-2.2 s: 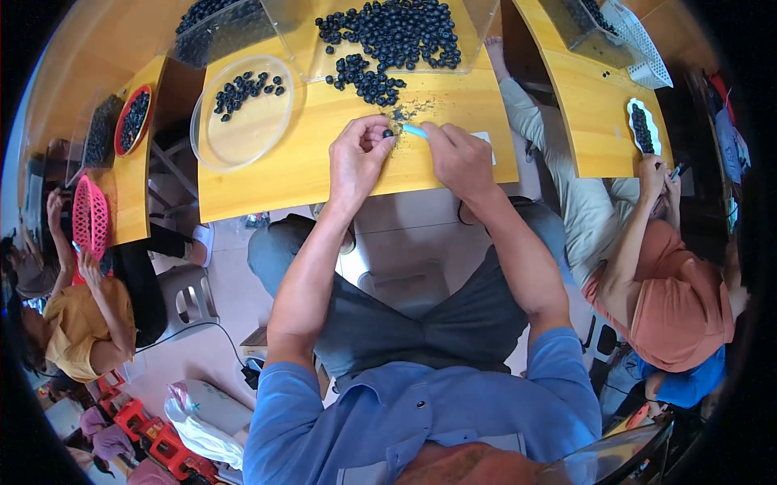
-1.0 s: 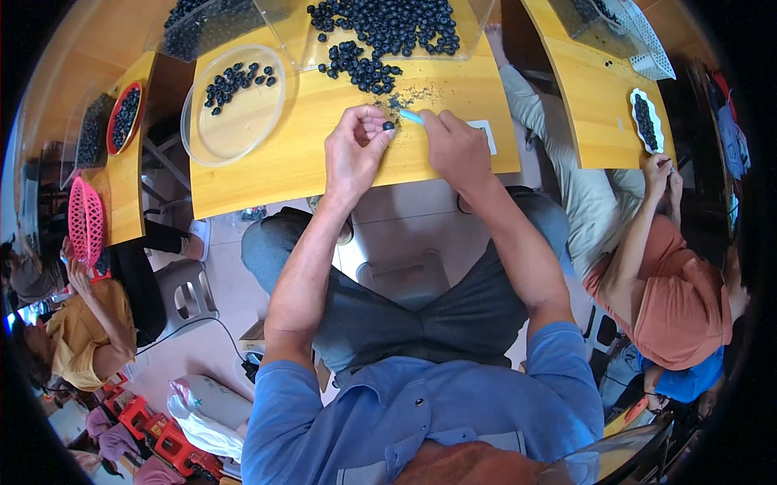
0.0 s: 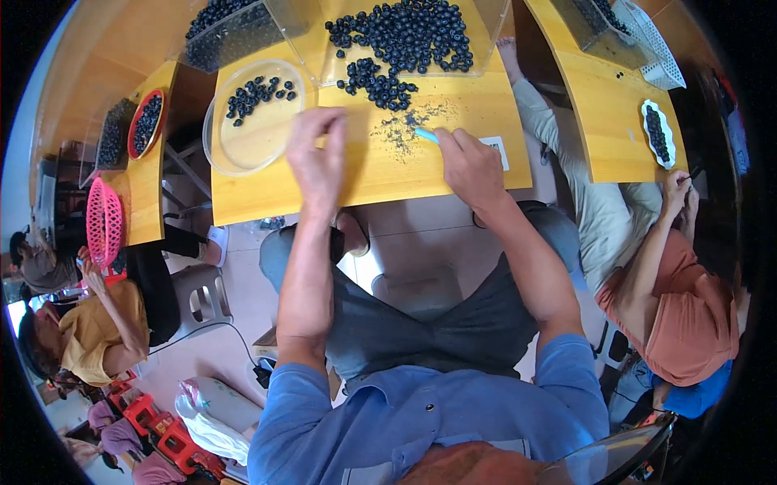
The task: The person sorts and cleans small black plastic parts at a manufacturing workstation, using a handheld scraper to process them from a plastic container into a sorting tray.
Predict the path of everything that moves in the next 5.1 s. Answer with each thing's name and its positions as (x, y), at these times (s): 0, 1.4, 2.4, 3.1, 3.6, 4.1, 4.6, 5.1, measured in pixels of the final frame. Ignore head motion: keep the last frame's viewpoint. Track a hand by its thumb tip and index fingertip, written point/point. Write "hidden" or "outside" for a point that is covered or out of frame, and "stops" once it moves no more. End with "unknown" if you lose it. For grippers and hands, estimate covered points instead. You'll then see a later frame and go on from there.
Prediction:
small black plastic part: hidden (389, 129) (403, 139) stops
left hand: (341, 120)/(338, 109) (394, 135)/(391, 122) (406, 145)/(399, 122) (406, 146)/(392, 124) stops

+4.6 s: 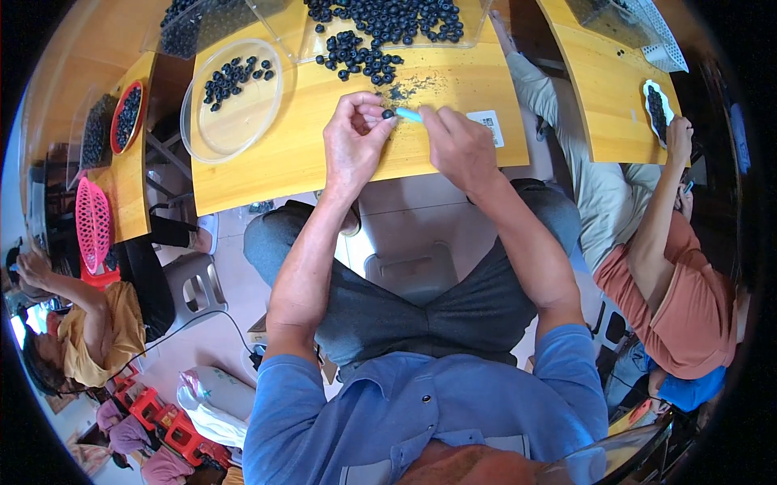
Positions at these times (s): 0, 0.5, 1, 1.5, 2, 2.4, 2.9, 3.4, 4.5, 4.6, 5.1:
light blue scraper knife: (409, 115) (409, 119) (411, 112) (409, 121) (411, 116) (409, 120) (412, 117) (422, 112) (437, 102) (435, 100) (444, 100)
small black plastic part: (387, 114) (387, 113) (390, 116) (389, 115) (391, 117) (389, 114) (389, 114) (391, 115) (390, 116) (389, 117) (355, 108)
left hand: (392, 120)/(378, 101) (393, 119)/(375, 99) (395, 122)/(380, 102) (392, 120)/(379, 102) (396, 124)/(381, 102) (395, 121)/(381, 104) (394, 121)/(382, 101) (394, 122)/(389, 108) (390, 127)/(384, 114) (390, 125)/(384, 111) (355, 118)/(348, 106)
right hand: (436, 128)/(425, 111) (433, 131)/(424, 113) (433, 128)/(424, 111) (435, 133)/(425, 114) (436, 129)/(426, 110) (435, 133)/(425, 113) (436, 131)/(427, 113) (438, 123)/(434, 109) (440, 109)/(438, 99) stops

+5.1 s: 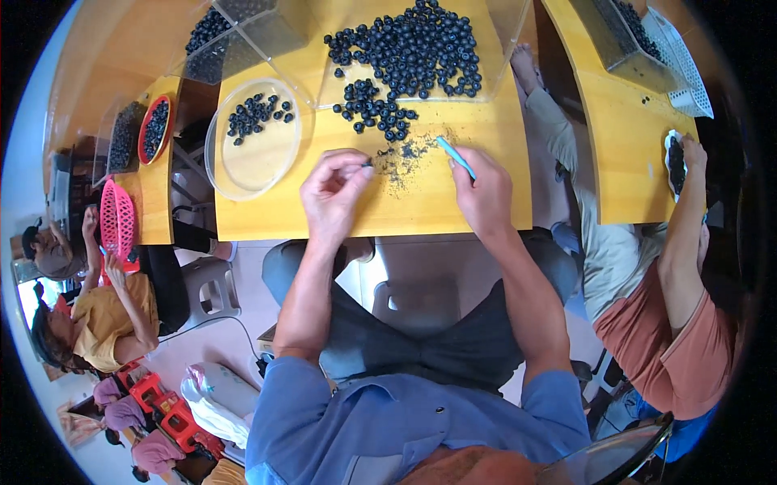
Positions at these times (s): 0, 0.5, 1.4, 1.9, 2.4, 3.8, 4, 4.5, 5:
light blue scraper knife: (455, 156) (452, 153) (446, 145) (443, 143) (447, 149) (445, 136) (439, 139) (444, 140) (447, 138)
small black plastic part: (368, 162) (270, 137) hidden hidden hidden hidden hidden hidden hidden
small black plastic part: hidden hidden (339, 108) (352, 123) (391, 131) (423, 150) (419, 152) (426, 153) (428, 154)
left hand: (368, 172)/(362, 160) (275, 139)/(267, 131) (336, 110)/(337, 92) (351, 128)/(348, 117) (387, 136)/(388, 121) (422, 156)/(420, 137) (420, 159)/(418, 134) (426, 160)/(423, 146) (426, 163)/(424, 148)
right hand: (453, 161)/(453, 153) (449, 157)/(450, 148) (445, 148)/(444, 139) (446, 147)/(443, 138) (446, 153)/(445, 144) (430, 155)/(427, 148) (423, 158)/(420, 149) (428, 155)/(429, 151) (437, 152)/(429, 151)

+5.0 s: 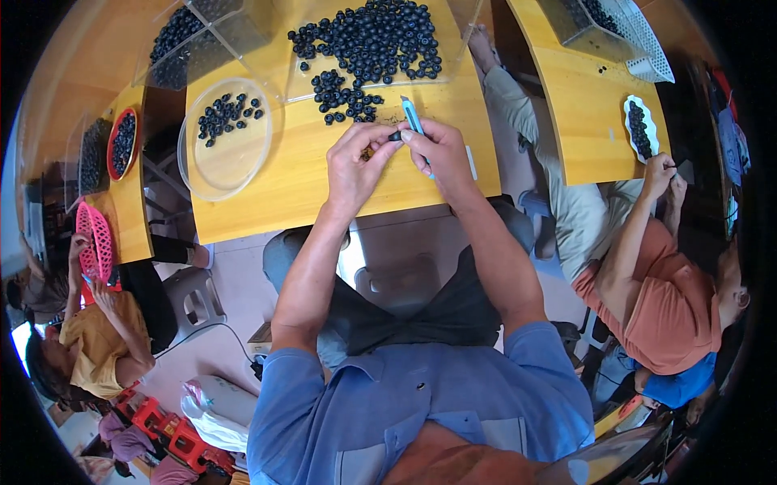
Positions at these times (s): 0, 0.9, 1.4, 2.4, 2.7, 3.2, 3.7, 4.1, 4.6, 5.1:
light blue scraper knife: (413, 119) (393, 146) (394, 146) (396, 134) (395, 141) (391, 148) (393, 140) (397, 139) (396, 139) (390, 142)
small black plastic part: (396, 136) (369, 137) (372, 138) (373, 144) (365, 137) (371, 139) (362, 137) (238, 126) hidden hidden
left hand: (394, 144)/(392, 130) (372, 143)/(367, 129) (375, 144)/(369, 130) (372, 146)/(369, 135) (367, 144)/(362, 131) (373, 145)/(366, 133) (365, 143)/(357, 130) (245, 127)/(231, 121) (332, 124)/(324, 112) (342, 128)/(335, 120)
right hand: (404, 132)/(396, 133) (403, 156)/(402, 140) (408, 156)/(402, 138) (412, 151)/(404, 135) (410, 149)/(405, 136) (406, 154)/(401, 139) stops

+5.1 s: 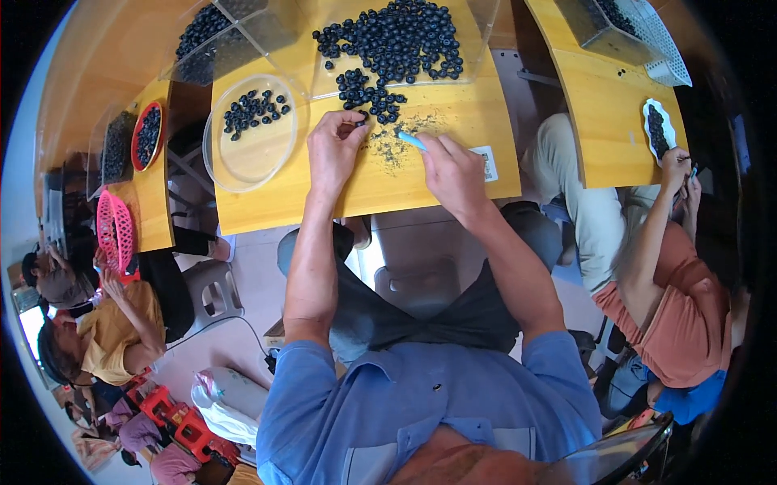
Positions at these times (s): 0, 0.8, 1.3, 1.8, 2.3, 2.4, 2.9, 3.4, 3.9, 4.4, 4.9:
small black plastic part: (362, 118) (394, 135) (392, 136) (391, 139) (393, 136) (394, 136) (346, 124) hidden hidden hidden hidden
small black plastic part: (364, 115) (364, 115) (364, 115) (364, 115) (364, 115) (364, 115) (364, 115) (364, 115) (363, 123) (381, 125) (391, 133)
left hand: (366, 127)/(360, 119) (397, 141)/(390, 122) (395, 143)/(385, 124) (393, 146)/(383, 127) (392, 144)/(392, 132) (391, 144)/(392, 133) (347, 129)/(342, 120) (353, 119)/(351, 105) (371, 127)/(361, 116) (387, 130)/(381, 118) (393, 136)/(387, 122)

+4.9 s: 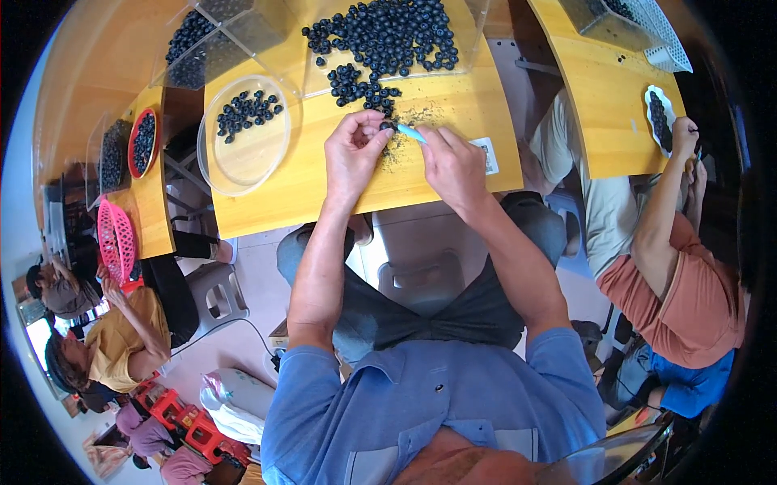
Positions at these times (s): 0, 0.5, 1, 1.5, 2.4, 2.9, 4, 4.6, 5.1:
small black plastic part: (386, 127) (389, 129) (387, 129) (381, 132) (378, 127) (386, 131) (348, 126) hidden hidden
left hand: (389, 131)/(382, 117) (390, 134)/(382, 116) (388, 137)/(378, 121) (384, 139)/(381, 123) (384, 135)/(378, 119) (390, 137)/(380, 117) (349, 129)/(345, 121) (377, 119)/(373, 106) (376, 123)/(369, 113)

